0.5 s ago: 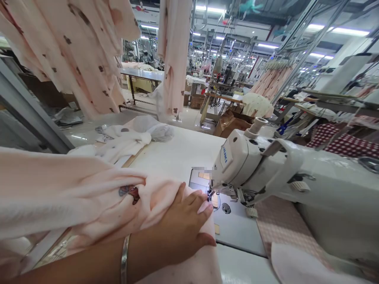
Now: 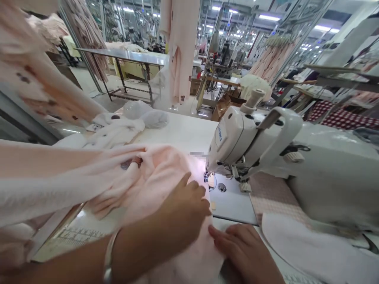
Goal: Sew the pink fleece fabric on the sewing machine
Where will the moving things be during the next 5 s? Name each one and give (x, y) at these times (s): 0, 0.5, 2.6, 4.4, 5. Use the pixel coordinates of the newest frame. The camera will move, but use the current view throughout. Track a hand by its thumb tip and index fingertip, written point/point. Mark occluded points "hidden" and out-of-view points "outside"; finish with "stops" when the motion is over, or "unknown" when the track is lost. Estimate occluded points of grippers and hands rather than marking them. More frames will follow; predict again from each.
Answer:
pink fleece garment with bear print: (145, 185) (146, 182) (43, 205) (117, 183) (126, 193)
left hand: (206, 213)/(203, 213) (204, 237)/(210, 214) outside (186, 169)/(191, 170) (197, 210)/(200, 190)

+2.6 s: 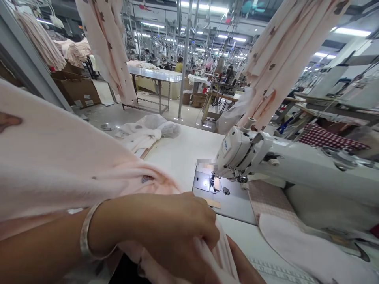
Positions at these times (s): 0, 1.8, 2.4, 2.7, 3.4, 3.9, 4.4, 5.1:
pink fleece garment with bear print: (121, 180) (146, 177) (151, 186) (155, 178) (164, 178) (167, 165) (162, 166) (173, 162)
left hand: outside/(200, 258) (198, 171)/(201, 172) (206, 204)/(208, 189) (208, 196)/(211, 181) (207, 205)/(211, 208) (210, 180)/(209, 184) (204, 180)/(209, 181) (197, 201)/(204, 193)

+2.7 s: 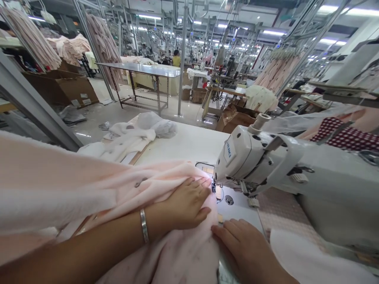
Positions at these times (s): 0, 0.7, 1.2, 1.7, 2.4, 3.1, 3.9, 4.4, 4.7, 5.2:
pink fleece garment with bear print: (145, 189) (156, 188) (160, 172) (154, 174) (166, 169) (163, 170) (165, 165) (167, 168) (167, 170) (164, 171)
left hand: (208, 209)/(211, 190) (207, 222)/(211, 224) (210, 190)/(209, 193) (204, 189)/(210, 189) (195, 219)/(203, 208) (184, 213)/(194, 219) (206, 186)/(210, 176) (198, 202)/(196, 211) (203, 213)/(200, 218) (200, 216)/(201, 220)
right hand: (224, 233)/(213, 230) (224, 243)/(214, 240) (219, 211)/(212, 205) (208, 248)/(202, 229) (219, 222)/(212, 212) (204, 245)/(200, 226) (231, 205)/(225, 202) (210, 221)/(203, 212) (215, 218)/(212, 216) (214, 220)/(213, 228)

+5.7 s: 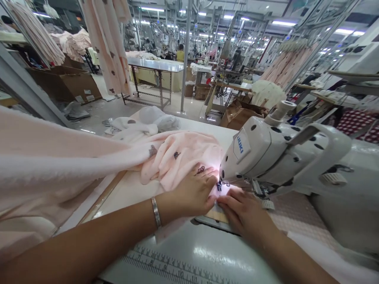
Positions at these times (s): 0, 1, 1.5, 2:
left hand: (215, 199)/(217, 187) (216, 204)/(215, 208) (219, 197)/(215, 201) (200, 196)/(198, 187)
right hand: (224, 208)/(218, 206) (235, 200)/(228, 203) (232, 201)/(227, 193) (238, 200)/(232, 192)

